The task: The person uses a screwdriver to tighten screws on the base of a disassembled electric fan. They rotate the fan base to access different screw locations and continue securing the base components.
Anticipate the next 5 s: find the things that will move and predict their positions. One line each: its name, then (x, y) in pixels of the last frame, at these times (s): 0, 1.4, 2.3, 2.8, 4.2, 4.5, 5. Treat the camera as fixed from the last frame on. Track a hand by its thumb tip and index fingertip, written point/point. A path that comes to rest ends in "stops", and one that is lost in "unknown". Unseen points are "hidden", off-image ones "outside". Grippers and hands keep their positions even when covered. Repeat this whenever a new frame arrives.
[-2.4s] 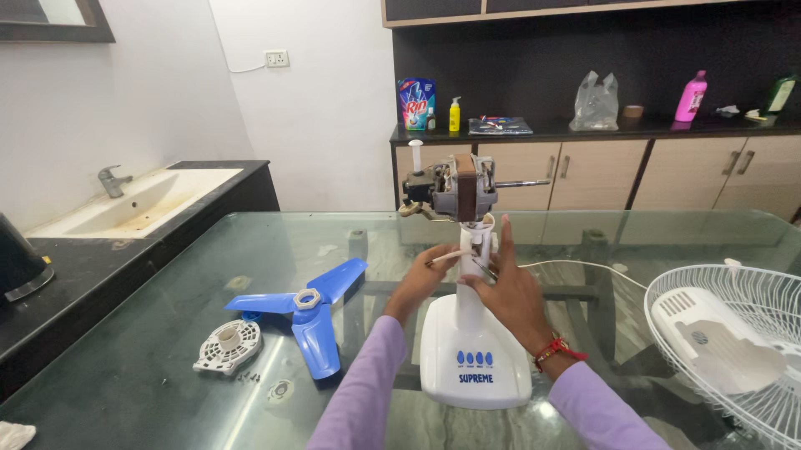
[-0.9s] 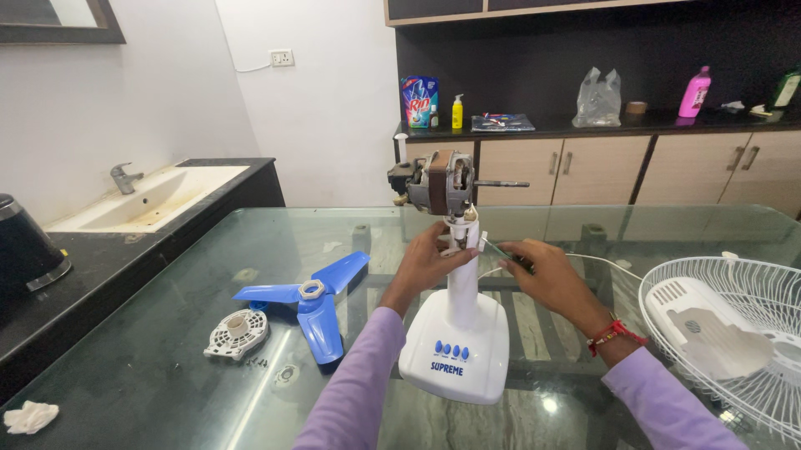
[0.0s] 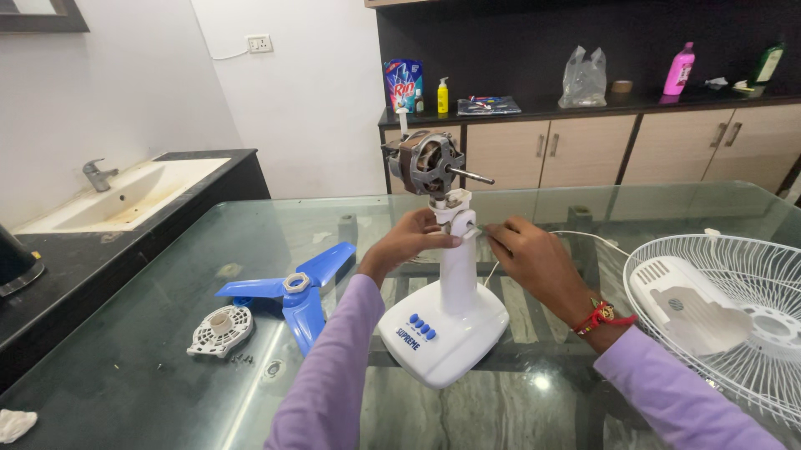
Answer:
green-handled screwdriver: (491, 238) (490, 234) (489, 235) (478, 227) (484, 228) (504, 248) (505, 268)
left hand: (457, 243)/(457, 219) (461, 235)/(455, 219) (460, 233)/(455, 216) (460, 233)/(457, 218) (460, 231)/(450, 214) (461, 233)/(450, 213) (446, 222)/(421, 196)
right hand: (490, 243)/(486, 229) (481, 234)/(482, 228) (483, 237)/(490, 229) (484, 239)/(491, 231) (480, 225)/(484, 238) (487, 233)/(485, 247) (510, 260)/(505, 242)

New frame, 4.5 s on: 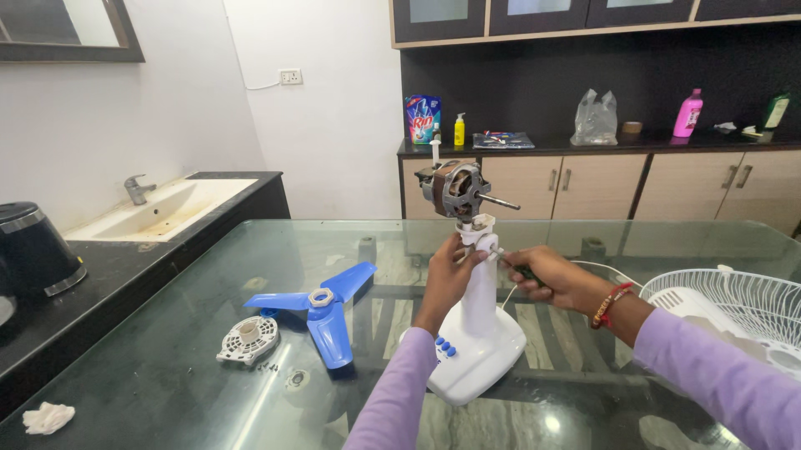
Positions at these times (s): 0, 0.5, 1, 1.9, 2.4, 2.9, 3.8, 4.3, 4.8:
green-handled screwdriver: (523, 270) (526, 291) (498, 279) (519, 256) (509, 256) (526, 245) (501, 262) (502, 272) (508, 265)
left hand: (484, 254)/(473, 236) (470, 243)/(447, 219) (483, 235)/(484, 231) (481, 234)/(478, 226) (480, 237)/(477, 226) (479, 240)/(479, 228) (471, 252)/(469, 242) (472, 252)/(470, 242) (455, 285)/(427, 264)
right hand: (508, 256)/(506, 268) (529, 281)/(525, 264) (502, 272)/(518, 257) (489, 256)/(489, 265) (495, 263)/(502, 262) (490, 266)/(499, 254) (508, 269)/(496, 253) (496, 275)/(494, 251) (490, 263)/(499, 255)

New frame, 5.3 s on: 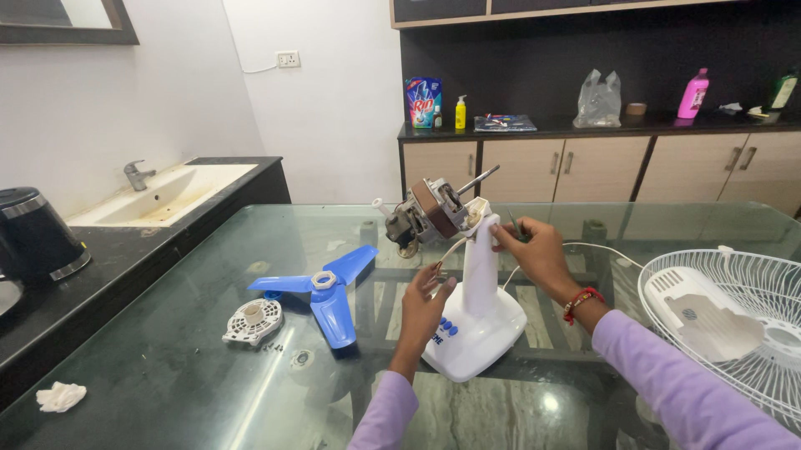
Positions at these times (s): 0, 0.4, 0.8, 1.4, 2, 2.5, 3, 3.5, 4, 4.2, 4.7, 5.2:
green-handled screwdriver: (518, 230) (524, 236) (550, 255) (574, 331) (608, 351) (596, 344) (596, 344) (596, 344) hidden hidden hidden hidden
left hand: (453, 281)/(437, 266) (454, 303)/(427, 283) (498, 316)/(484, 309) (563, 358)/(559, 313) (486, 329)/(485, 305) (466, 325)/(443, 299) (467, 324)/(445, 301) (468, 325)/(446, 302) (470, 328)/(446, 303) (470, 328)/(448, 303) (481, 387)/(445, 307) (474, 377)/(447, 314)
right hand: (495, 231)/(498, 235) (500, 234)/(504, 236) (520, 260)/(515, 256) (563, 331)/(549, 301) (600, 362)/(615, 352) (509, 250)/(519, 205) (460, 236)/(470, 201) (463, 232)/(469, 199) (467, 205)/(478, 194) (467, 208)/(482, 196) (464, 212)/(478, 202) (463, 204)/(481, 202)

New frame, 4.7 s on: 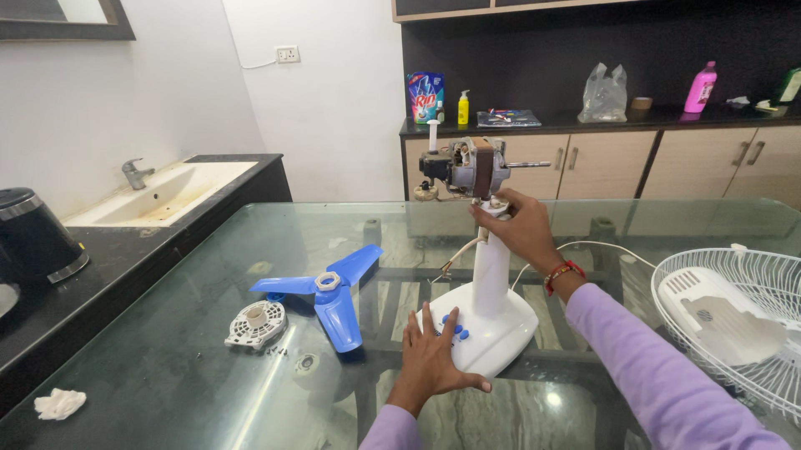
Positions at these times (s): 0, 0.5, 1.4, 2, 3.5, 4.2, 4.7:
left hand: (491, 393)/(452, 309) (484, 382)/(455, 317) (454, 361)/(450, 321) (468, 347)/(445, 306) (496, 283)/(470, 247) (490, 280)/(469, 243) (489, 281)/(461, 249)
right hand: (473, 212)/(487, 201) (472, 203)/(491, 201) (499, 184)/(502, 194) (524, 190)/(519, 203) (522, 220)/(512, 236) (515, 223)/(509, 237) (511, 226)/(503, 244)

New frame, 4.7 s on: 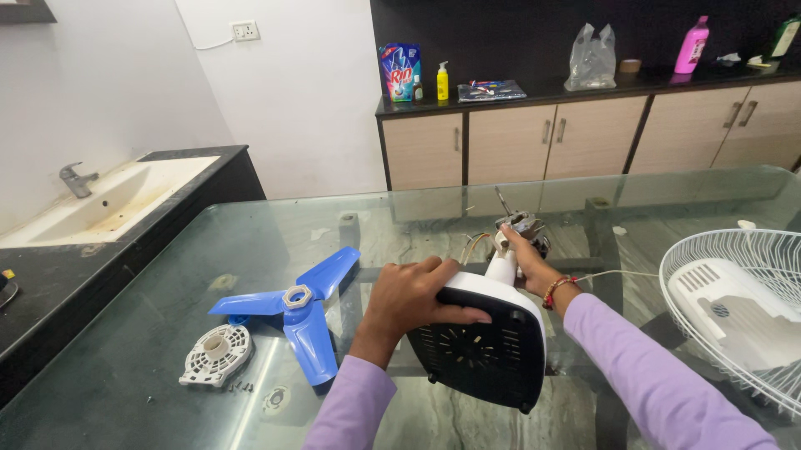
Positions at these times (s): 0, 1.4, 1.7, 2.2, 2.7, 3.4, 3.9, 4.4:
white table fan body with exposed motor: (491, 300) (501, 327) (511, 327) (500, 328) (504, 344) (500, 371) (511, 354) (493, 335)
left hand: (486, 324)/(448, 279) (506, 310)/(467, 273) (531, 309)/(477, 281) (531, 304)/(477, 262) (505, 306)/(458, 250) (657, 421)/(628, 331) (516, 330)/(495, 284) (442, 318)/(429, 289)
right hand: (504, 227)/(497, 247) (576, 296)/(536, 307) (556, 347)/(567, 298) (541, 337)/(548, 296) (562, 349)/(571, 300) (659, 286)/(586, 261) (544, 385)/(544, 341) (551, 366)/(555, 343)

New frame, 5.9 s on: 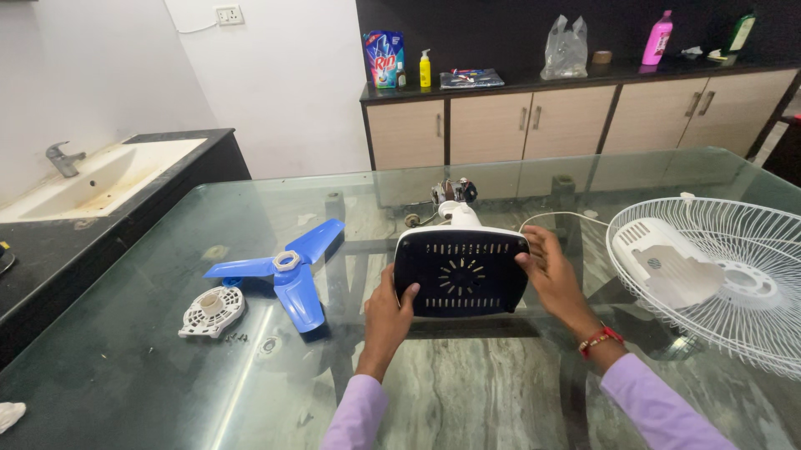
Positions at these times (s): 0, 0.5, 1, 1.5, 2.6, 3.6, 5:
green-handled screwdriver: hidden (591, 326) (581, 296) (558, 240) (529, 293) (541, 277) (466, 260)
left hand: (415, 285)/(397, 264) (401, 270)/(387, 257) (367, 276)/(374, 283) (370, 281)/(360, 282) (411, 265)/(398, 241) (425, 278)/(401, 243) (432, 281)/(414, 240)
right hand: (518, 254)/(526, 228) (588, 327)/(605, 316) (583, 304)/(587, 297) (553, 251)/(555, 243) (512, 286)/(526, 252) (533, 276)/(548, 253) (468, 264)/(475, 256)

